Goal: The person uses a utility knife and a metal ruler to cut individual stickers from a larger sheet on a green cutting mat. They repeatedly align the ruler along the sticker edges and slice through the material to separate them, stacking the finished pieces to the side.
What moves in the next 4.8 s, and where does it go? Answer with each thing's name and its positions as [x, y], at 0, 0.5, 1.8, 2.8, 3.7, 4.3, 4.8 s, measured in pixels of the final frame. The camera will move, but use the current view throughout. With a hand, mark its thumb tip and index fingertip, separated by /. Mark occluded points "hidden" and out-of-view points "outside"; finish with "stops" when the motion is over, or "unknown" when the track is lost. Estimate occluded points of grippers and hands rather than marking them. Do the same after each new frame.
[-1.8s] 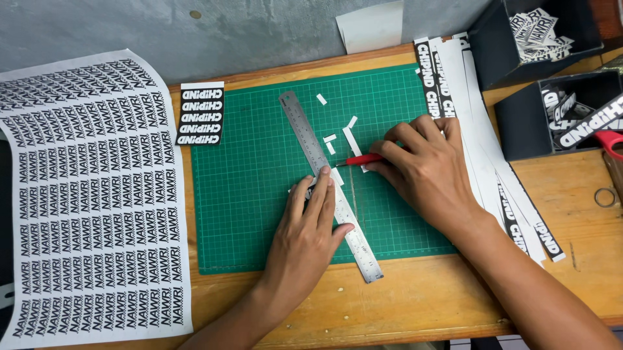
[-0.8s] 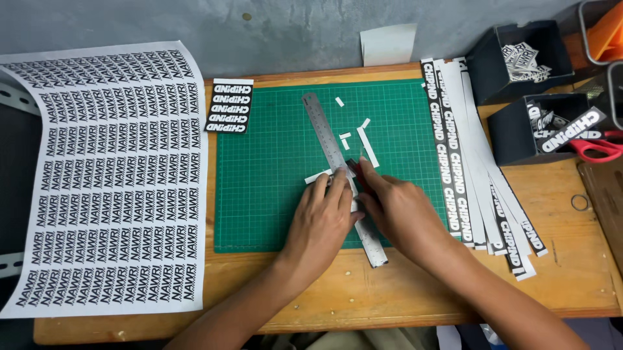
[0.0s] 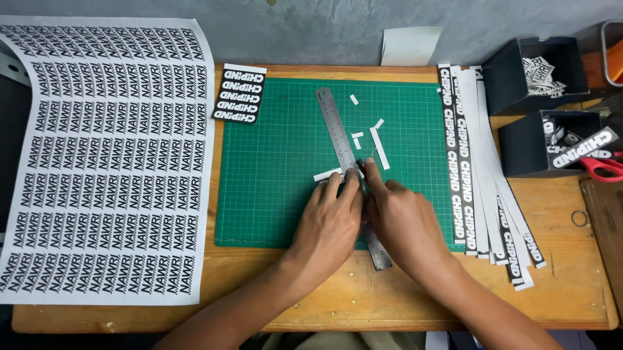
red utility knife: [364, 175] [385, 197] [364, 173] [358, 189] [362, 188] [402, 162] [409, 154]
single CHIPIND sticker: [337, 176] [337, 176] [331, 179] [317, 176] [319, 178] [347, 173] [385, 175]
left hand: [352, 211]/[356, 192] [368, 220]/[356, 183] [322, 188]/[321, 170] [307, 192]/[312, 174] [315, 191]/[324, 170] [325, 187]/[331, 142] [338, 189]/[340, 140]
right hand: [376, 200]/[368, 163] [391, 218]/[376, 185] [364, 187]/[368, 168] [365, 196]/[362, 182] [366, 196]/[363, 178] [408, 187]/[409, 161] [396, 176]/[403, 155]

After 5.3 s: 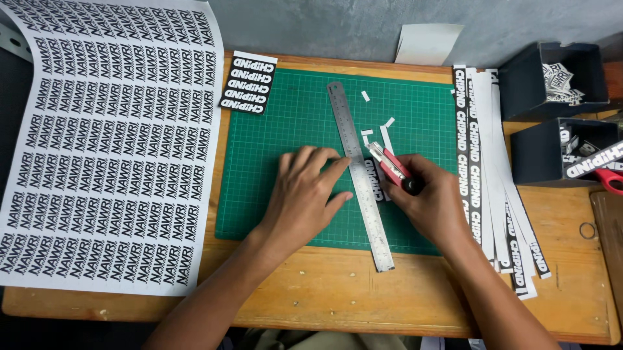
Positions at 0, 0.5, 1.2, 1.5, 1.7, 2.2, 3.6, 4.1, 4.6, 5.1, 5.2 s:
red utility knife: [391, 166] [372, 169] [374, 173] stops
metal ruler: [360, 176] [352, 179] [347, 181] [347, 178] [345, 172] [349, 182] stops
single CHIPIND sticker: [377, 180] [364, 186] stops
left hand: [344, 196]/[348, 163] [346, 200]/[346, 165] [364, 225]/[343, 150] [364, 218]/[340, 141] [364, 210]/[337, 136] [372, 220]/[340, 146] stops
right hand: [385, 186]/[391, 166] [364, 189]/[370, 164] [368, 194]/[374, 170] stops

